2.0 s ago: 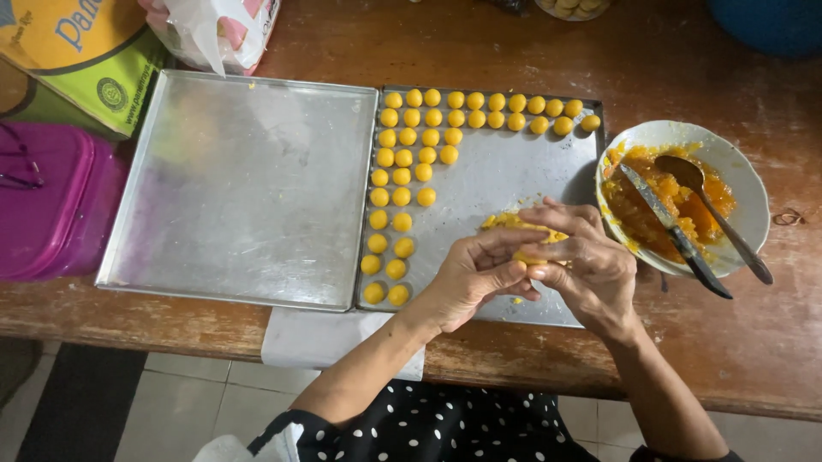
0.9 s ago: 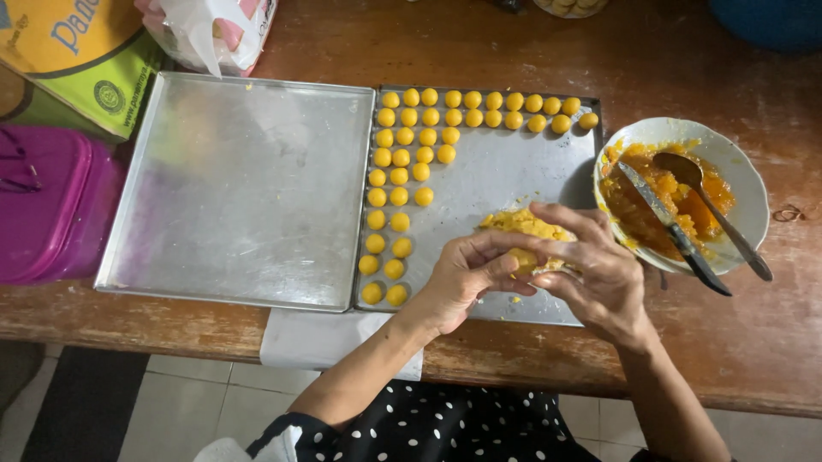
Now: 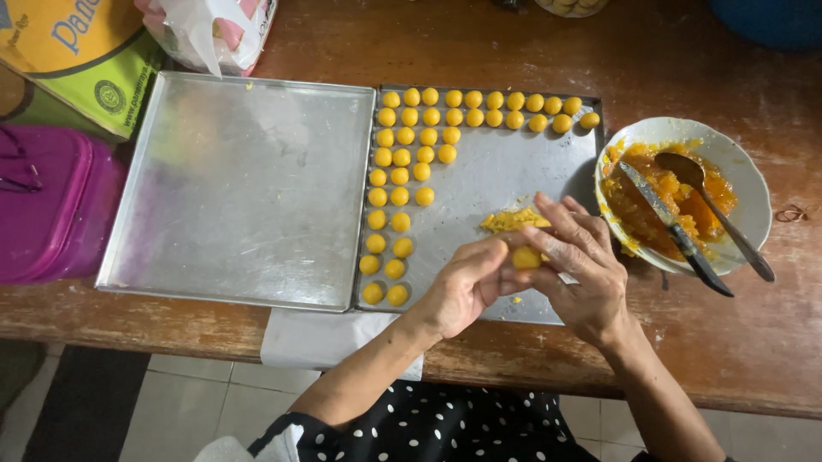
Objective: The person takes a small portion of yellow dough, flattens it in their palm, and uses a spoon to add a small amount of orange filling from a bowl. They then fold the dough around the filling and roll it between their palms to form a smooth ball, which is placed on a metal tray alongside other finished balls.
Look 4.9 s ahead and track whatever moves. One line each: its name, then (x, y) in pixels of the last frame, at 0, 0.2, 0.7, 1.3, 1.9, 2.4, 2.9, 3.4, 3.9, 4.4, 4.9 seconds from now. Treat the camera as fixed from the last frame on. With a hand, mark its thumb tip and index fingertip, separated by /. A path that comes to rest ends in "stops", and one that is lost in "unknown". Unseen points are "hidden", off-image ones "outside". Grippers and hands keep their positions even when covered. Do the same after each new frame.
small yellow dough ball: (525, 258) (500, 253) (480, 250) (478, 256) (475, 261) (503, 264) (451, 283) (465, 269) (484, 221) (485, 137) (475, 142)
left hand: (501, 246)/(538, 235) (446, 196)/(512, 165) (439, 187)/(514, 177) (426, 178)/(490, 158) (433, 195)/(498, 183) (473, 228)/(530, 233) (408, 210)/(478, 197) (428, 214)/(494, 212) (439, 204)/(493, 199) (455, 235)/(493, 225) (457, 237)/(490, 226)
right hand: (514, 276)/(524, 228) (481, 332)/(475, 252) (495, 275)/(480, 229) (486, 373)/(441, 295) (494, 286)/(463, 237) (481, 286)/(489, 243) (483, 346)/(451, 277) (466, 285)/(455, 246) (467, 242)/(475, 201) (484, 149)/(477, 131) (488, 146)/(468, 128)

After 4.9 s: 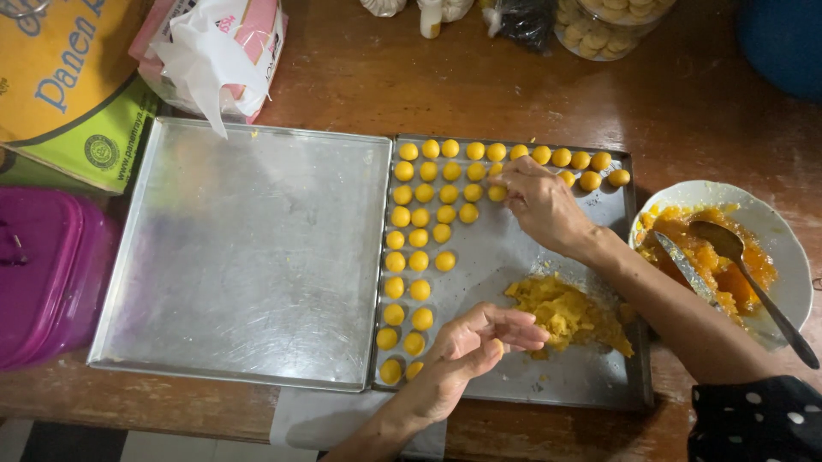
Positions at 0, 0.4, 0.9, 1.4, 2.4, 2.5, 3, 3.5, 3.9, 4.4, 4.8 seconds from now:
large lump of yellow dough: (565, 313) (565, 313) (548, 315) (565, 336) (562, 334) (550, 346) (535, 353) (498, 295) (507, 275) (520, 312) (561, 316)
left hand: (500, 346)/(531, 322) (496, 341)/(525, 316) (491, 322)/(513, 296) (553, 337)/(566, 288) (504, 319)/(522, 286) (496, 323)/(515, 289) (460, 388)/(490, 353) outside outside/(525, 455) (511, 441)/(525, 435) (513, 435)/(528, 431)
right hand: (512, 199)/(490, 180) (522, 194)/(490, 184) (548, 337)/(545, 329) (550, 325)/(550, 314) (577, 323)/(571, 318) (530, 380)/(547, 309) (601, 274)/(598, 258) (512, 344)/(510, 263) (524, 292)/(519, 258) (546, 310)/(504, 303) (539, 282)/(537, 247)

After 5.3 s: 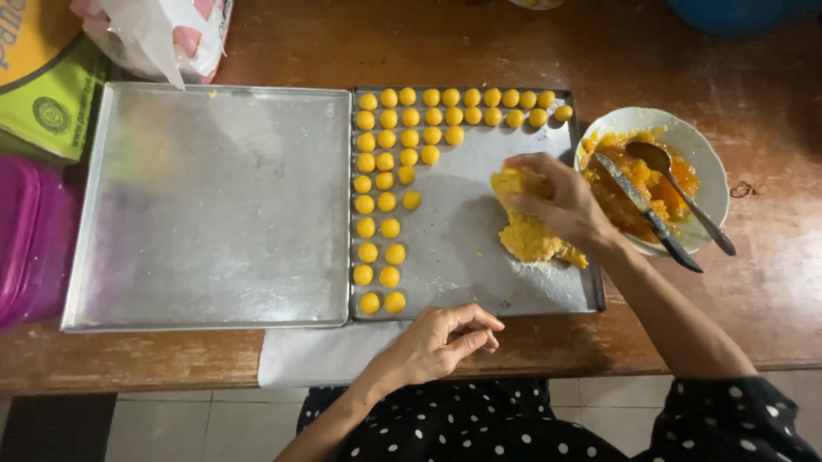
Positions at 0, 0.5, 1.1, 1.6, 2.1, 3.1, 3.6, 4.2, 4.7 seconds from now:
large lump of yellow dough: (529, 216) (529, 232) (541, 239) (543, 238) (540, 240) (550, 239) stops
small yellow dough portion: hidden hidden hidden hidden hidden hidden (523, 288) (551, 270) (543, 260)
left hand: (487, 337)/(501, 332) (489, 337)/(503, 332) (488, 337)/(502, 332) (487, 337)/(503, 331) (505, 317)/(522, 308) (503, 286)/(520, 277) (497, 280)/(512, 268) (503, 279)/(520, 269) (543, 257)/(548, 241)
right hand: (517, 199)/(511, 165) (551, 256)/(545, 228) (549, 256)/(553, 225) (540, 267)/(540, 211) (545, 257)/(541, 237) (565, 253)/(564, 248) (533, 292)/(529, 288) (547, 283)/(548, 271) (539, 280)/(548, 252)

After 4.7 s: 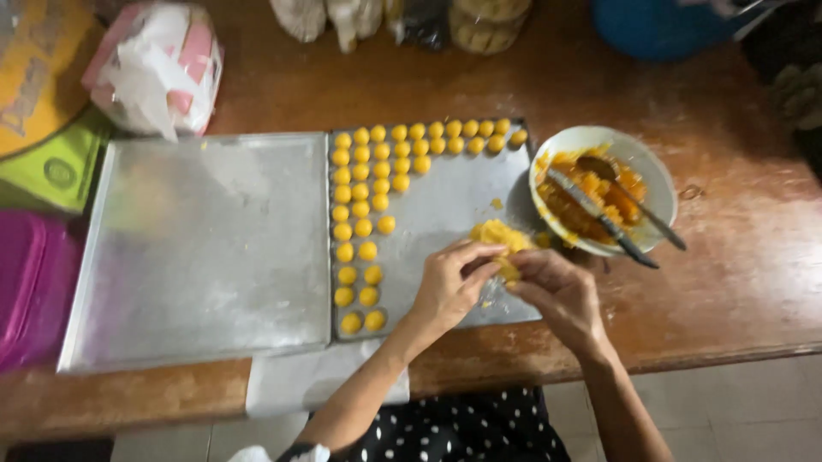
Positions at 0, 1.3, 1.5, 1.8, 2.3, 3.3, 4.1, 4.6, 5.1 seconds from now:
small yellow dough portion: (506, 267) (468, 260) (481, 263) (486, 262) (490, 265) (480, 260) (484, 256) stops
left hand: (503, 264)/(506, 249) (485, 252)/(492, 229) (493, 264)/(502, 230) (489, 262)/(500, 235) (494, 273)/(505, 235) (486, 268)/(494, 230) (484, 271)/(494, 232) (492, 270)/(501, 234) (495, 262)/(506, 241)
right hand: (506, 287)/(511, 260) (493, 276)/(516, 236) (488, 273)/(496, 246) (490, 269)/(509, 239) (493, 266)/(494, 253) (481, 260)/(483, 247) (491, 256)/(493, 246) (498, 251)/(499, 254) (602, 243)/(610, 207)

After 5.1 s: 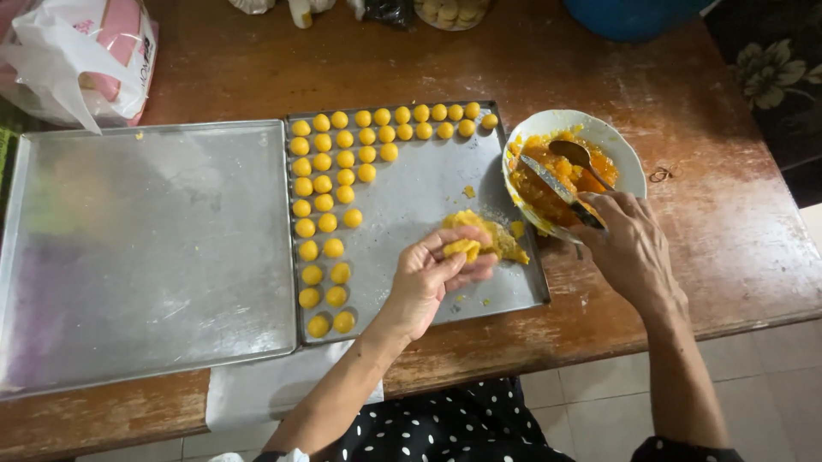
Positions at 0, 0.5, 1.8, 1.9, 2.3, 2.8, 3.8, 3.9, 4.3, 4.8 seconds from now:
small yellow dough portion: (462, 249) (460, 252) (469, 262) (468, 262) (469, 262) (470, 265) (470, 255) (470, 255) (450, 243) (454, 246)
black-handled knife: (572, 200) (628, 213) (628, 229) (628, 228) (634, 228) (637, 239) (530, 260) (529, 260) (546, 255) (585, 193)
left hand: (469, 258)/(480, 235) (465, 252)/(473, 239) (470, 263)/(486, 252) (470, 262)/(485, 251) (470, 263)/(486, 252) (474, 264)/(486, 253) (462, 258)/(480, 235) (459, 257)/(477, 234) (438, 247)/(452, 226) (448, 249)/(458, 231)
right hand: (576, 231)/(584, 194) (658, 227)/(627, 204) (646, 228)/(635, 231) (644, 226)/(631, 228) (652, 224)/(639, 228) (654, 241)/(644, 235) (550, 263)/(545, 262) (544, 266)/(543, 263) (562, 262)/(560, 254) (600, 201)/(596, 199)

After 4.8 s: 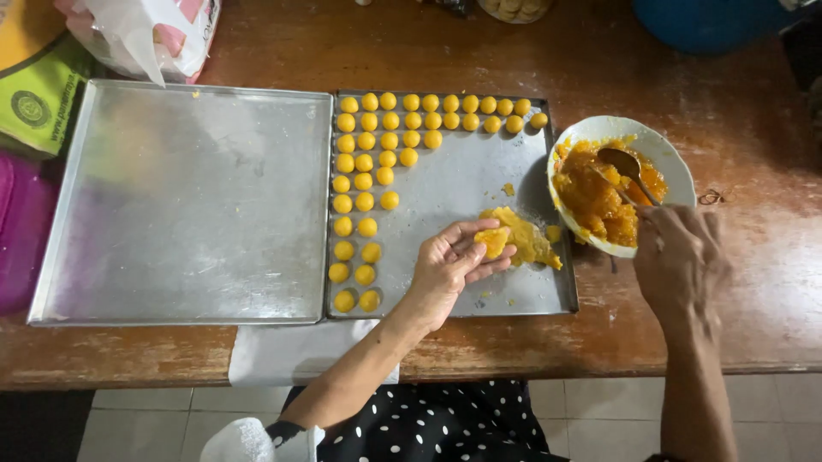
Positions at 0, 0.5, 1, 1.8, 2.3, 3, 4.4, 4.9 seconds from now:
small yellow dough portion: (492, 241) (493, 252) (479, 250) (491, 264) (487, 272) (488, 267) (418, 264) (419, 277)
left hand: (487, 244)/(498, 227) (491, 249)/(500, 229) (472, 256)/(480, 233) (485, 265)/(501, 240) (485, 265)/(505, 247) (483, 262)/(506, 247) (355, 193)/(431, 167) (374, 196)/(438, 174)
right hand: (649, 216)/(644, 213) (493, 266)/(497, 241) (479, 261)/(481, 233) (482, 278)/(493, 240) (491, 286)/(484, 263) (486, 282)/(486, 255) (444, 339)/(420, 261) (465, 342)/(421, 280)

